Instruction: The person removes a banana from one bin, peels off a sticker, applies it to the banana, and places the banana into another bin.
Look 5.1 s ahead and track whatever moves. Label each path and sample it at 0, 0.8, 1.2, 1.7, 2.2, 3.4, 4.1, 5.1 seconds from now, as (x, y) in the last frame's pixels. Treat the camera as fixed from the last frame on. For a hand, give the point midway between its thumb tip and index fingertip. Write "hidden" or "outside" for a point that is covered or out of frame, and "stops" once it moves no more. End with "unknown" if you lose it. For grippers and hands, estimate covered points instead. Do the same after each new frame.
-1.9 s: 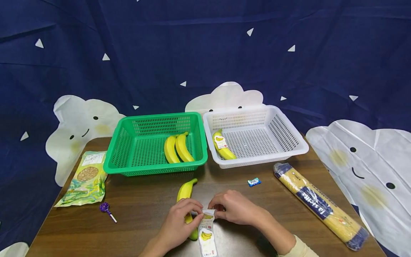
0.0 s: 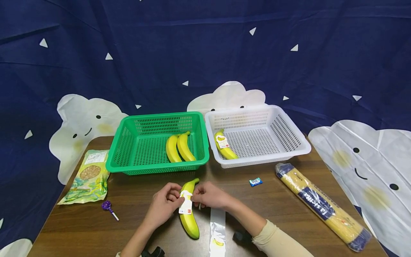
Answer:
yellow banana with green tips: (186, 209) (187, 208) (187, 208) (188, 208) (188, 208) (191, 210) (195, 208) (200, 211)
white banana-print sticker: (186, 203) (185, 204) (185, 204) (186, 203) (186, 204) (189, 205) (194, 206) (198, 209)
left hand: (192, 192) (194, 196) (194, 197) (194, 198) (194, 197) (211, 152) (219, 153) (224, 154)

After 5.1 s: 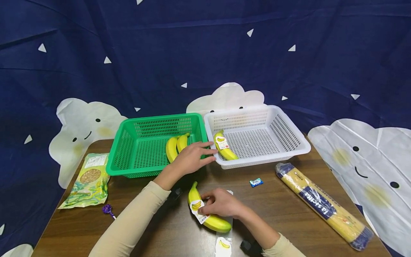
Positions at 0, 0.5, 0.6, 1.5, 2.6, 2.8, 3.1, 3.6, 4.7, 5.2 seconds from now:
yellow banana with green tips: (201, 213) (220, 205) (228, 197) (235, 130) (235, 145) stops
white banana-print sticker: (199, 211) (218, 202) (226, 195) (235, 126) (232, 141) stops
left hand: (224, 155) (224, 154) (224, 155) (224, 155) (225, 156) (224, 156) (225, 156) (225, 156) (218, 146) (206, 137)
right hand: (208, 201) (224, 191) (230, 184) (240, 124) (241, 141) (241, 142) (240, 142) (240, 130) (223, 152) (215, 150)

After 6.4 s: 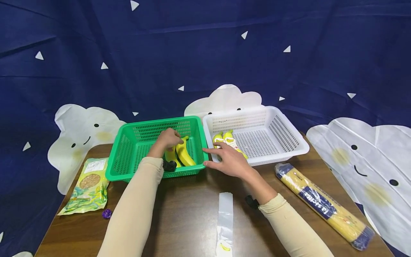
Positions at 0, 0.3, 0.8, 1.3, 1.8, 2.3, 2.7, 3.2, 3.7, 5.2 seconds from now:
yellow banana with green tips: (170, 154) (172, 154) (172, 153) (172, 144) (172, 143) (171, 145) (174, 157) (190, 204) (192, 218) (192, 223)
left hand: (191, 139) (183, 143) (182, 147) (181, 128) (182, 127) (182, 128) (185, 139) (205, 181) (205, 196) (200, 195)
right hand: (212, 156) (213, 156) (212, 157) (212, 156) (212, 156) (211, 157) (212, 157) (212, 157) (212, 157) (232, 207)

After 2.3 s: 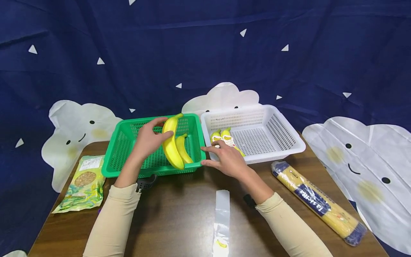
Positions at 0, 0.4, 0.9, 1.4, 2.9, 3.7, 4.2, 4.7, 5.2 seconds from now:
yellow banana with green tips: (170, 143) (172, 155) (188, 202) (190, 216) (190, 221) stops
white banana-print sticker: (221, 248) (221, 248) (221, 248) (221, 248) (219, 240) (216, 225) (214, 228) (213, 229) (213, 222)
left hand: (180, 125) (183, 137) (203, 179) (202, 193) (198, 193) (216, 202) (221, 210) (221, 213) (218, 207)
right hand: (209, 155) (210, 155) (210, 155) (210, 155) (229, 205) (224, 187) stops

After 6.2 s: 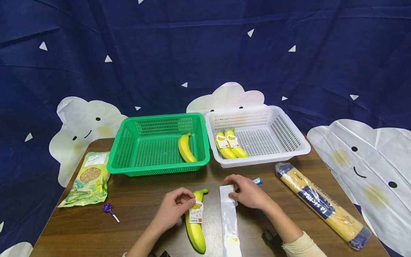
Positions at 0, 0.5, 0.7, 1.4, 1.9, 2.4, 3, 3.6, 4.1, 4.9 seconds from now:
yellow banana with green tips: (194, 221) (194, 221) (194, 221) (194, 221) (194, 221) (194, 218) (194, 218) (194, 218) (195, 219) (199, 213)
left hand: (203, 197) (199, 196) (200, 196) (199, 198) (198, 200) (202, 203) (203, 207) (203, 208) (203, 208) (200, 201)
right hand: (234, 186) (229, 183) (220, 192) (208, 206) (208, 208) (207, 208) (206, 211) (207, 210) (205, 209) (209, 207)

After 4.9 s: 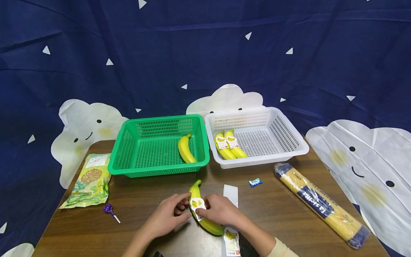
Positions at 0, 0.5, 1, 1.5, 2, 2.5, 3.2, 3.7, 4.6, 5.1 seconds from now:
yellow banana with green tips: (200, 213) (201, 211) (201, 213) (201, 214) (215, 211) (239, 194) (253, 149) (245, 131) (244, 138) (243, 141)
white banana-print sticker: (198, 208) (200, 207) (200, 209) (200, 211) (213, 208) (238, 191) (252, 144) (245, 126) (242, 134) (242, 138)
left hand: (200, 201) (201, 181) (216, 158) (222, 156) stops
right hand: (209, 208) (209, 206) (209, 207) (209, 207) (221, 202) (245, 186) (258, 141) (251, 126) (249, 136) (249, 139)

